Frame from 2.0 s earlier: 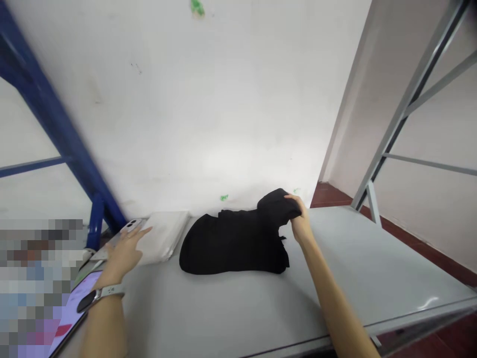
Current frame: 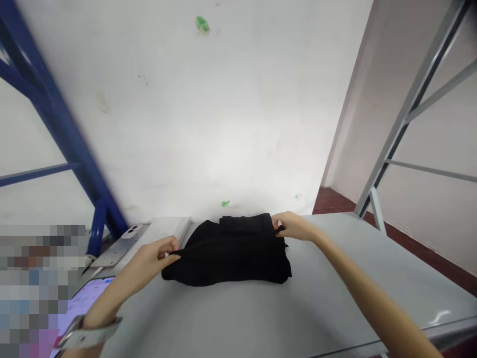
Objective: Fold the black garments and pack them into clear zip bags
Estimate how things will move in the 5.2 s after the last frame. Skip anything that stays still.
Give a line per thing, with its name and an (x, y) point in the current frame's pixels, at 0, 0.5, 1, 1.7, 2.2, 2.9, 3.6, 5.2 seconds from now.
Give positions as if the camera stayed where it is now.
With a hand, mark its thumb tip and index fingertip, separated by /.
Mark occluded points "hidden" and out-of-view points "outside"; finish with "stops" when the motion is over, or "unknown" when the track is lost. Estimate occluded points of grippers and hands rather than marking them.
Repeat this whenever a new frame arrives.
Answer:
black fabric garment: (225, 253) (229, 237) (235, 197) (234, 251) (237, 255) (241, 257) (238, 258) (238, 249)
left hand: (182, 255)/(174, 256) (191, 222)/(188, 223) (193, 209)/(195, 209) (222, 244)/(225, 232) (227, 244)/(225, 232) (229, 249)/(225, 233) (227, 248)/(225, 233) (189, 240)/(183, 248)
right hand: (280, 235)/(279, 231) (271, 208)/(275, 206) (286, 195)/(290, 194) (252, 243)/(251, 229) unknown

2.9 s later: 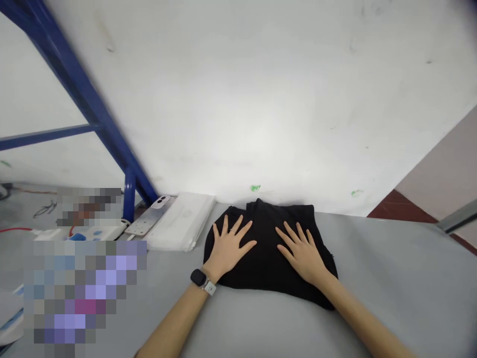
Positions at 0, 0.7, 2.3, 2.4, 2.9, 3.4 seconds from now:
black fabric garment: (267, 254) (264, 254) (270, 257) (270, 261) (265, 240) (264, 246)
left hand: (255, 242)/(251, 221) (252, 240)/(251, 221) (210, 231)/(204, 236) (210, 233)/(204, 238) (220, 222)/(216, 227) (242, 250)/(248, 226)
right hand: (278, 247)/(276, 228) (277, 245)/(275, 227) (357, 257)/(358, 263) (357, 257)/(358, 264) (319, 222)/(320, 223) (260, 244)/(261, 220)

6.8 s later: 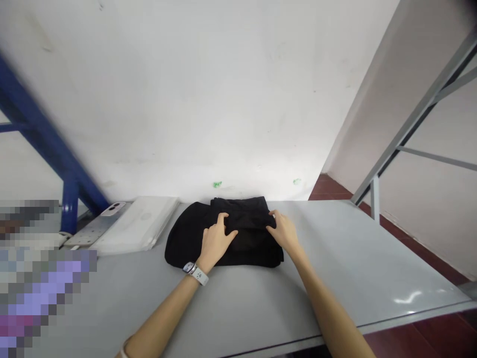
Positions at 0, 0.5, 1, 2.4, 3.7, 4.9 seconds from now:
black fabric garment: (247, 223) (234, 219) (238, 215) (252, 216) (245, 225) (243, 231)
clear zip bag with logo: (139, 224) (139, 224) (139, 224) (139, 224) (177, 219) (205, 230)
left hand: (235, 230)/(230, 217) (218, 225)/(215, 212) (228, 221)/(226, 206) (257, 222)/(257, 211) (187, 217)/(188, 221) (227, 228)/(229, 233)
right hand: (272, 226)/(269, 216) (241, 228)/(242, 211) (251, 220)/(252, 207) (266, 210)/(266, 200) (234, 253)/(234, 224) (231, 243)/(224, 226)

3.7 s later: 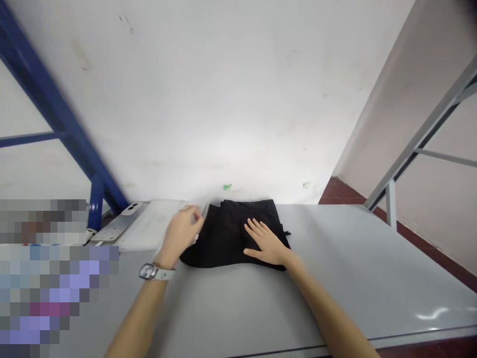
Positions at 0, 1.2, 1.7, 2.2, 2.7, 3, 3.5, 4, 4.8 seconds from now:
black fabric garment: (255, 227) (253, 233) (249, 234) (252, 237) (245, 231) (248, 228) (257, 230) (251, 222) (250, 220)
clear zip bag with logo: (191, 219) (217, 230) (217, 230) (231, 224) (229, 222) (236, 219) (254, 217) (248, 215) (249, 214)
left hand: (200, 217)/(201, 221) (237, 229)/(239, 234) (238, 228)/(239, 233) (244, 232)/(248, 225) (242, 229)/(247, 222) (244, 232)/(249, 222) (246, 239)/(252, 235) (244, 237)/(250, 233) (238, 235)/(244, 236)
right hand: (244, 253)/(244, 225) (241, 244)/(235, 227) (232, 241)/(227, 233) (244, 246)/(243, 224) (235, 238)/(228, 232) (239, 230)/(236, 219) (252, 246)/(250, 223) (242, 225)/(239, 224) (241, 236)/(240, 235)

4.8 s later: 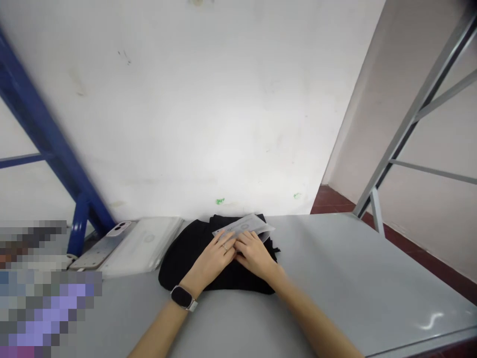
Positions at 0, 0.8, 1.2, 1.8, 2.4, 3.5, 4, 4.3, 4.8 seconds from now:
black fabric garment: (244, 235) (243, 234) (244, 234) (239, 230) (236, 244) (238, 250) (240, 251) (243, 248) (292, 234)
clear zip bag with logo: (243, 229) (243, 230) (244, 230) (239, 231) (236, 246) (238, 251) (240, 252) (242, 250) (292, 235)
left hand: (232, 252)/(238, 252) (228, 254)/(232, 255) (228, 254)/(234, 255) (215, 246)/(219, 252) (237, 239)/(243, 229) (230, 245)/(229, 230) (229, 244)/(224, 228) (219, 235)/(220, 224) (218, 236)/(219, 231)
right hand: (235, 253)/(234, 251) (234, 252)/(234, 257) (234, 252)/(233, 255) (272, 235)/(269, 238) (240, 239)/(238, 227) (244, 239)/(247, 229) (243, 239)/(246, 232) (247, 234)/(252, 236) (301, 226)/(304, 227)

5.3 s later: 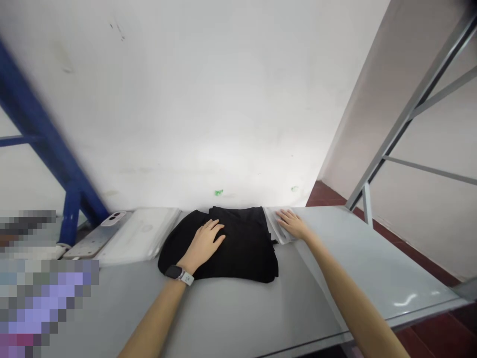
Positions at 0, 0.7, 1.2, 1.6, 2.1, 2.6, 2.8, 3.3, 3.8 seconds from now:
black fabric garment: (224, 248) (224, 248) (226, 250) (242, 276) (233, 260) (235, 265) (234, 260) (261, 274) (267, 269)
left hand: (223, 235)/(225, 227) (178, 275)/(201, 250) (173, 269)/(183, 257) (153, 295)/(168, 283) (190, 239)/(187, 242) (177, 288)/(192, 261) (169, 281)/(187, 268) (220, 245)/(233, 247) (222, 251)/(221, 246)
right hand: (279, 220)/(276, 212) (262, 275)/(251, 255) (277, 255)/(269, 253) (300, 275)/(297, 279) (274, 229)/(275, 233) (225, 260)/(223, 234) (211, 276)/(214, 248) (220, 276)/(237, 229) (254, 271)/(257, 242)

